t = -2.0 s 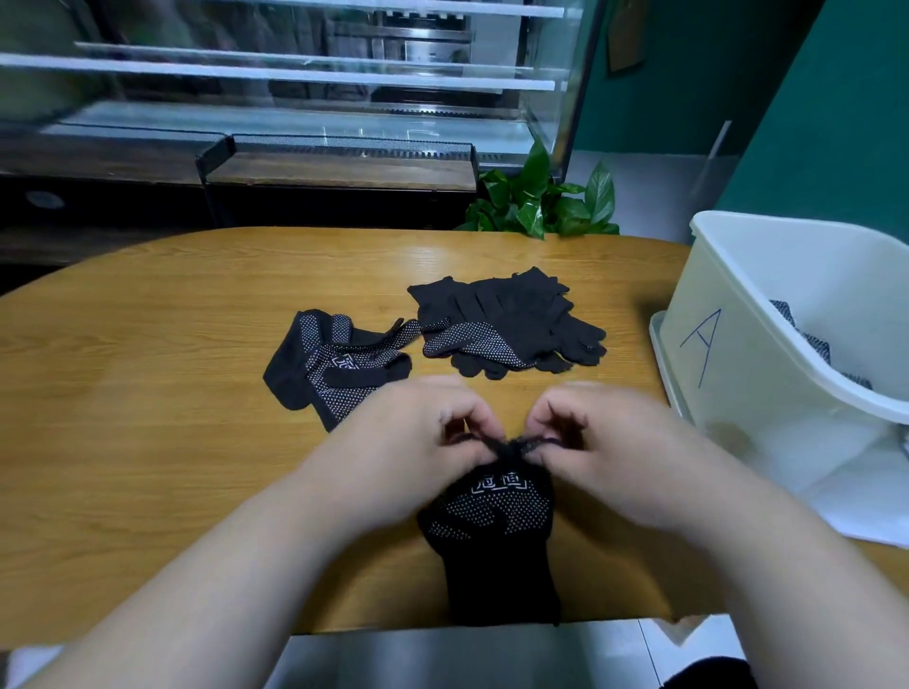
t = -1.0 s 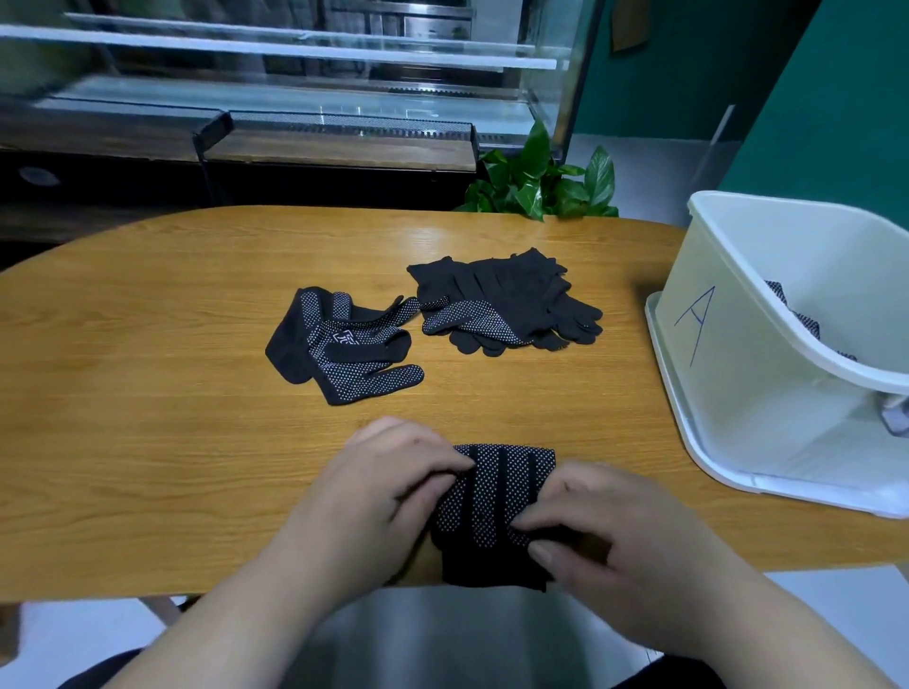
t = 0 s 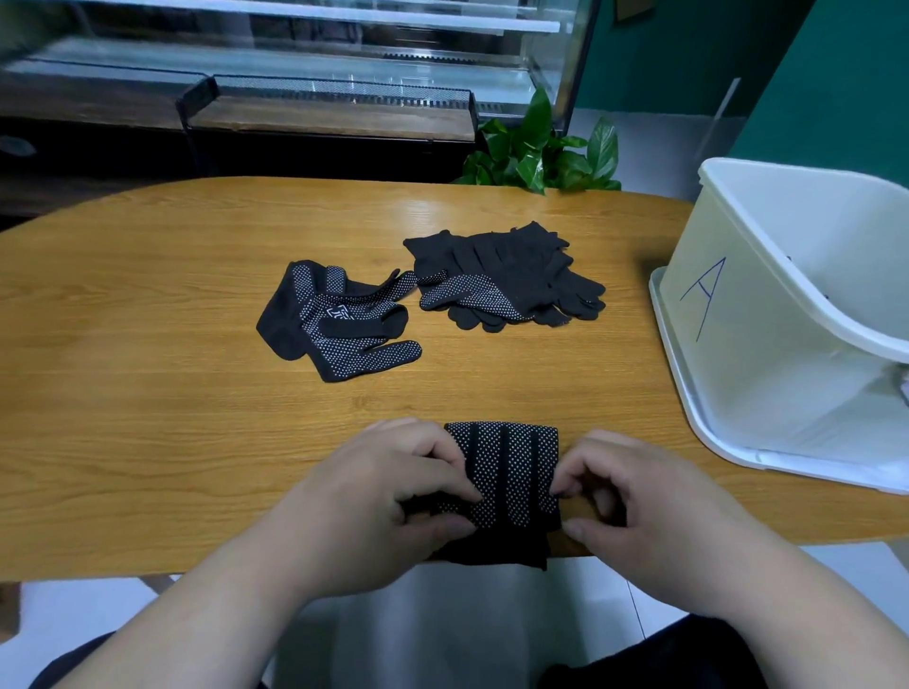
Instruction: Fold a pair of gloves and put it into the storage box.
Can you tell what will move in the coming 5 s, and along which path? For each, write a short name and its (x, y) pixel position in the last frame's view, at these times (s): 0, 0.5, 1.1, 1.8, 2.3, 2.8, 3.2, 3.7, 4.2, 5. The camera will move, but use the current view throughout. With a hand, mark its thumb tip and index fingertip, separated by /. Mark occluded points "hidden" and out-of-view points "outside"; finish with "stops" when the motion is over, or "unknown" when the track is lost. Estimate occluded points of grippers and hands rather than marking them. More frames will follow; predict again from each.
folded pair of black dotted gloves: (500, 492) (500, 491) (501, 494) (501, 494) (501, 494) (518, 497) (519, 497) (493, 494) (490, 499) (483, 483)
left hand: (474, 522)/(483, 495) (467, 520)/(481, 497) (464, 520)/(477, 505) (464, 516)/(476, 509) (464, 516)/(473, 511) (499, 514)/(520, 503) (480, 509)/(507, 516) (440, 439)/(454, 413) (467, 486)/(460, 435) (447, 512)/(454, 463)
right hand: (571, 527)/(561, 499) (560, 522)/(566, 516) (550, 546)/(558, 525) (563, 531)/(564, 523) (553, 539)/(552, 535) (551, 528)/(545, 525) (550, 532)/(539, 536) (556, 448)/(558, 406) (512, 498)/(545, 465) (521, 488)/(529, 480)

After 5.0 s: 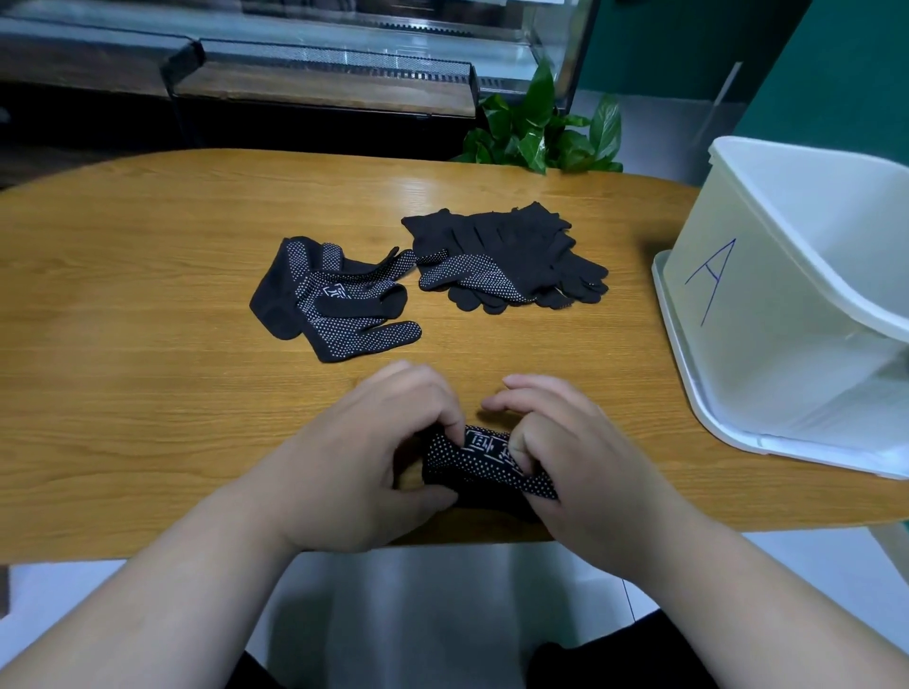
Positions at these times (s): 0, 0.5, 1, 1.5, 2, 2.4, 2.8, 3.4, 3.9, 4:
folded pair of black dotted gloves: (486, 466) (488, 450) (479, 443) (478, 434) (497, 490) (494, 500) (504, 509) (543, 520) outside outside
left hand: (449, 495)/(458, 445) (461, 462)/(459, 441) (451, 448)/(452, 425) (460, 472)/(476, 433) (461, 415)/(473, 406) (464, 470)/(447, 466) (472, 496)/(438, 481) (499, 508)/(480, 471) (898, 384)/(804, 347) outside/(879, 273)
right hand: (524, 472)/(533, 463) (507, 465)/(514, 468) (493, 493)/(495, 481) (539, 436)/(519, 419) (512, 451)/(466, 437) (499, 469)/(511, 443) (523, 448)/(526, 474) (555, 469)/(554, 479) outside outside

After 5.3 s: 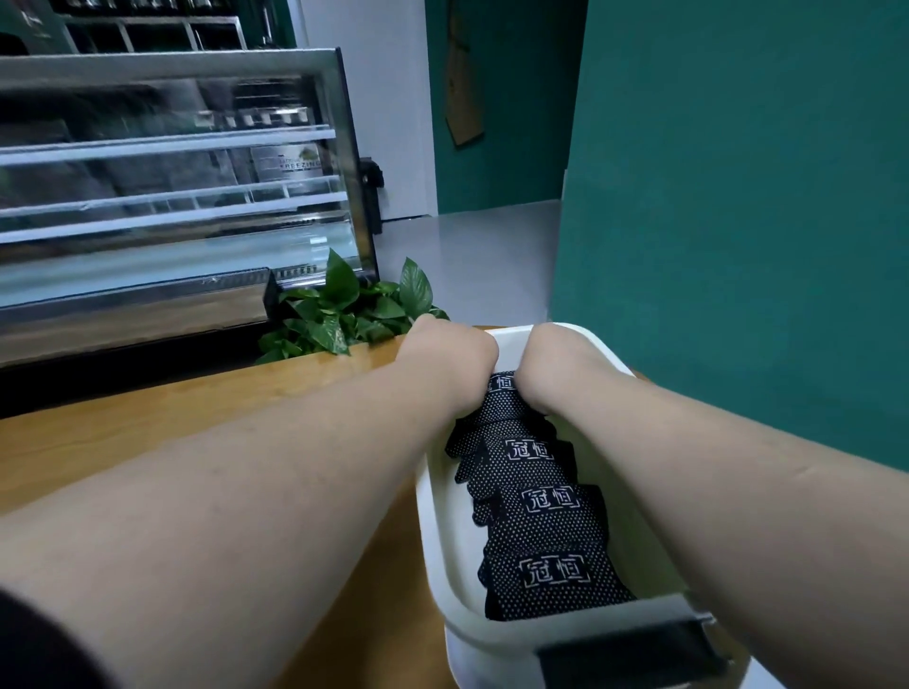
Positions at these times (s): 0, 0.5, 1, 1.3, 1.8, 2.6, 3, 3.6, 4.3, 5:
left hand: (459, 368)/(461, 373) (458, 378)/(460, 389) (410, 353)/(437, 354) (331, 432)/(341, 449) outside outside outside outside outside outside
right hand: (545, 374)/(542, 375) (541, 369)/(538, 378) (540, 325)/(521, 340) (496, 354)/(463, 370) (148, 634)/outside outside outside outside outside (33, 518)/outside

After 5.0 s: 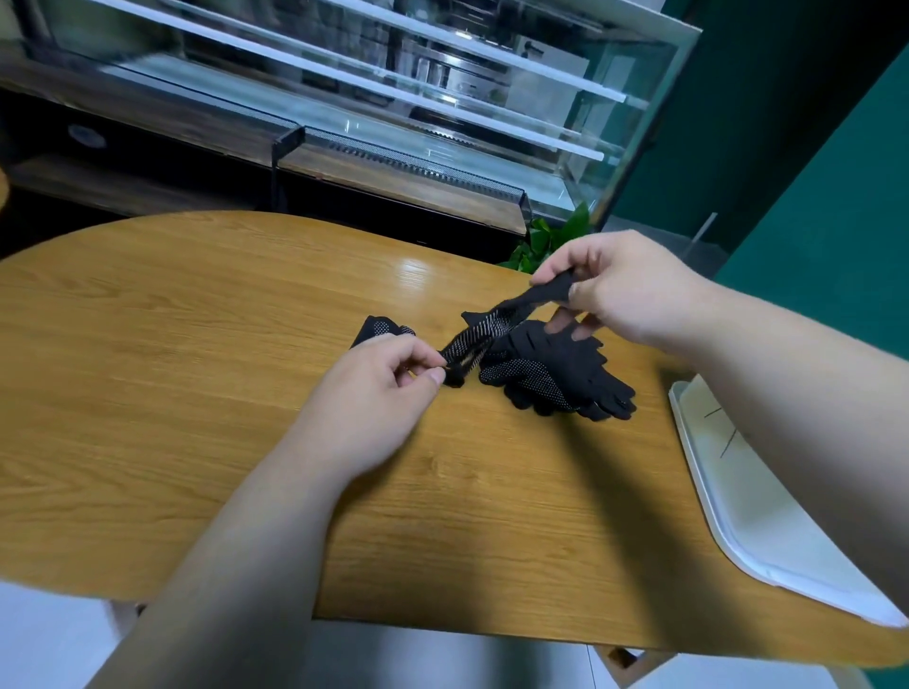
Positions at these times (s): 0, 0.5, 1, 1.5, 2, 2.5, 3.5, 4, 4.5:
black glove with white dots: (494, 324) (496, 449) (506, 503) (506, 503) (506, 503) (506, 503) (506, 503) (506, 503) hidden
black glove with white dots: (384, 330) (384, 330) (384, 330) (395, 364) (450, 397) (476, 405) (521, 349) (499, 453) (507, 492)
left hand: (440, 371)/(448, 372) (431, 366)/(421, 394) (386, 388)/(369, 370) (376, 391)/(370, 390) (425, 346)/(424, 347) (471, 401)/(453, 366) (416, 329)/(427, 328) (441, 351)/(451, 357) (471, 384)/(477, 386)
right hand: (571, 302)/(535, 293) (513, 518)/(524, 512) (489, 461)/(503, 486) (497, 444)/(502, 468) (452, 416)/(465, 364) (495, 395)/(472, 384) (568, 278)/(550, 286) (541, 507)/(523, 509) (533, 568)/(526, 554)

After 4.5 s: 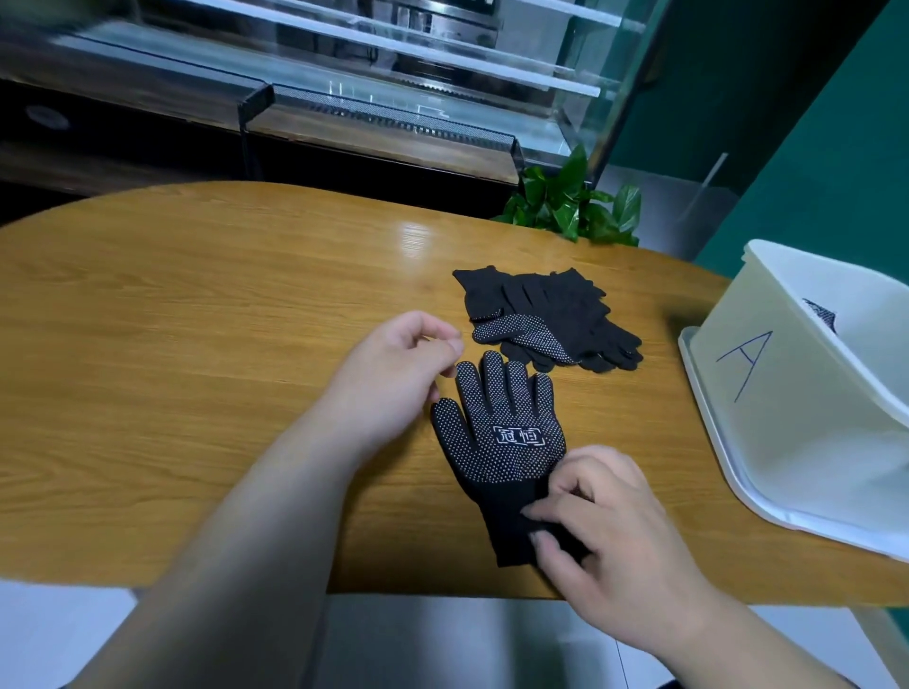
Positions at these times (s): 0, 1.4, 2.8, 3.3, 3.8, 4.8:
black glove with white dots: (507, 452) (551, 505) hidden hidden hidden hidden
left hand: (457, 339)/(463, 341) (539, 448)/(548, 438) unknown
right hand: (535, 526)/(527, 513) (570, 602)/(546, 577) outside outside outside unknown

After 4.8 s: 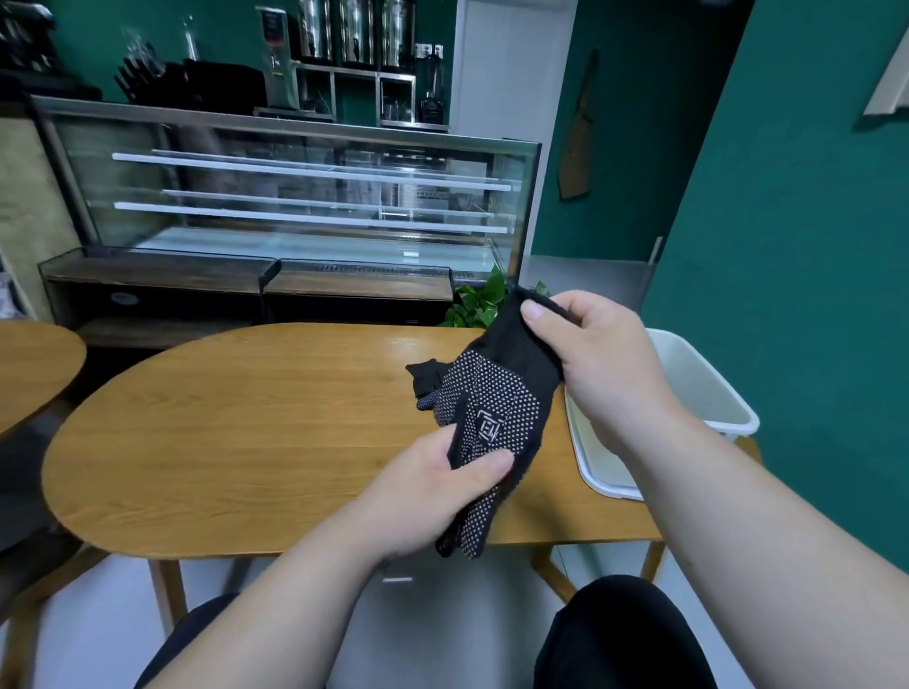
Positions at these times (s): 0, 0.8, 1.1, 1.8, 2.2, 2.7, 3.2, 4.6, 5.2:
black glove with white dots: hidden hidden hidden hidden hidden hidden (448, 445) (438, 486) (440, 401)
black glove with white dots: (494, 412) (503, 423) (459, 464) (440, 472) (443, 460) (450, 449) (438, 440) hidden hidden
left hand: (511, 455)/(505, 467) (483, 354)/(469, 330) (450, 362)/(441, 371) (432, 417)/(430, 422) (425, 396)/(419, 394) (432, 418)/(422, 409) (449, 393)/(447, 393) (423, 424)/(423, 430) (427, 414)/(426, 406)
right hand: (527, 302)/(531, 330) (468, 345)/(491, 339) (475, 374)/(487, 360) (465, 433)/(458, 423) (462, 397)/(449, 395) (465, 408)/(458, 400) (454, 369)/(454, 398) (448, 422)/(441, 430) (451, 402)/(434, 398)

